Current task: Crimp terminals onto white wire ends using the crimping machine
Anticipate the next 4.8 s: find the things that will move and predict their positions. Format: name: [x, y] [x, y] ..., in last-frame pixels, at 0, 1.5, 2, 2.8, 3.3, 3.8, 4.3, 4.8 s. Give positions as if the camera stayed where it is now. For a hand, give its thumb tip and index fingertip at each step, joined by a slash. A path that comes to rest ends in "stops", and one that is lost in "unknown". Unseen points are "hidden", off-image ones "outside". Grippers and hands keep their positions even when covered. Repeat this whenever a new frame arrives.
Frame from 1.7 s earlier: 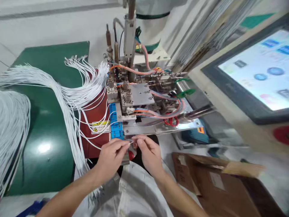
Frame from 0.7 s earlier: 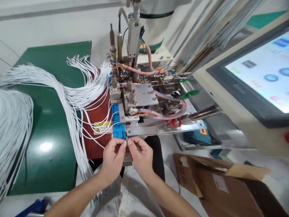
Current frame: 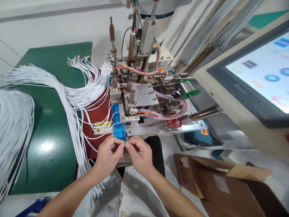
white wire: [92, 146] [90, 149] [90, 148] [99, 142] stops
bundle of white wires: [66, 105] [66, 105] [66, 105] [66, 111] [66, 113] [67, 116] [67, 109] [67, 109]
left hand: [122, 144]/[122, 146] [115, 137]/[120, 138] [115, 138]/[120, 137] unknown
right hand: [128, 142]/[127, 149] [131, 131]/[130, 137] [133, 127]/[132, 135] [143, 137]/[139, 147] [110, 171]/[107, 167] [78, 171]/[79, 158] [88, 159]/[84, 157] [81, 161]/[79, 160]

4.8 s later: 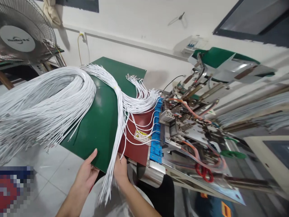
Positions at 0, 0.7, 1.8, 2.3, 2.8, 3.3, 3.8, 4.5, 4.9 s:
white wire: [125, 145] [124, 145] [130, 148] [137, 147] [127, 131] [152, 155] [141, 143] [139, 142] [138, 140]
green board: [105, 110] [104, 108] [107, 106] [112, 103] stops
left hand: [99, 150]/[97, 145] [98, 151]/[97, 146] [101, 161]/[104, 164] [123, 146]/[122, 143] [131, 161]/[129, 160] [150, 153]/[150, 155] [163, 153]/[165, 154] [161, 151]/[162, 152] [160, 152]/[165, 153]
right hand: [115, 150]/[109, 148] [118, 154]/[114, 159] [134, 162]/[131, 159] [145, 162]/[143, 157] [162, 172]/[158, 171] [183, 167]/[173, 164] [172, 155]/[168, 154] [171, 154]/[167, 153] [167, 153]/[164, 155]

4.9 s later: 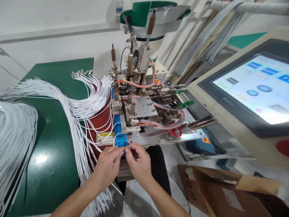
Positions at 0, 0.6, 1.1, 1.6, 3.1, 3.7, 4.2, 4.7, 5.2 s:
white wire: [94, 156] [94, 156] [94, 156] [94, 157] [93, 154] [95, 155] [94, 155] [94, 144] [95, 145]
left hand: [121, 153]/[127, 150] [120, 149]/[122, 151] [120, 149]/[123, 150] [120, 149]/[123, 150] [123, 147]/[124, 148] [122, 149]/[125, 150] [122, 149]/[124, 149] [121, 148]/[123, 142] [123, 148]/[123, 143]

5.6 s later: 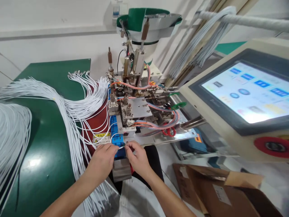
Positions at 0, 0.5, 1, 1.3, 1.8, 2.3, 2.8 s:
white wire: [89, 154] [91, 155] [90, 154] [89, 154] [89, 154] [88, 146] [93, 142]
left hand: [114, 150]/[120, 149] [115, 147]/[121, 146] [114, 146]/[115, 147] [114, 146]/[116, 147] [112, 147]/[116, 147] [107, 144]/[114, 138] [105, 149]/[111, 145]
right hand: [128, 146]/[126, 150] [129, 146]/[127, 149] [129, 145]/[127, 148] [128, 141]/[127, 146] [127, 141]/[130, 149] [141, 139]/[138, 149] [148, 145]/[145, 153]

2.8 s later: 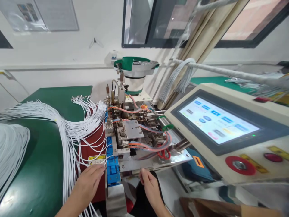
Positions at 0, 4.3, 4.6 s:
right hand: [143, 169]/[141, 180] outside outside

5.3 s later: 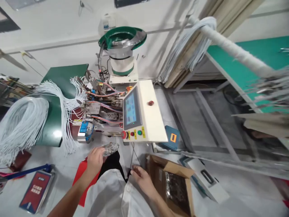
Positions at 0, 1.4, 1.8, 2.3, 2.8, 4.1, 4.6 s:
clear bag of metal connectors: [109, 149] [105, 126] [105, 128] [106, 127] [108, 131] [110, 132] [110, 133]
red-handled scissors: hidden [122, 143] [114, 144] [114, 140] [118, 137] [119, 137] [121, 133]
left hand: [102, 152]/[106, 152] [104, 129]/[106, 130] [105, 132]/[108, 133] [107, 130]/[110, 131] [106, 135]/[109, 135] [107, 140]/[110, 138] [107, 142]/[110, 140]
right hand: [132, 171]/[131, 167] [121, 139]/[120, 136] [113, 140]/[114, 135] [112, 135]/[112, 131] [116, 135]/[114, 132] [116, 136]/[113, 133] unknown

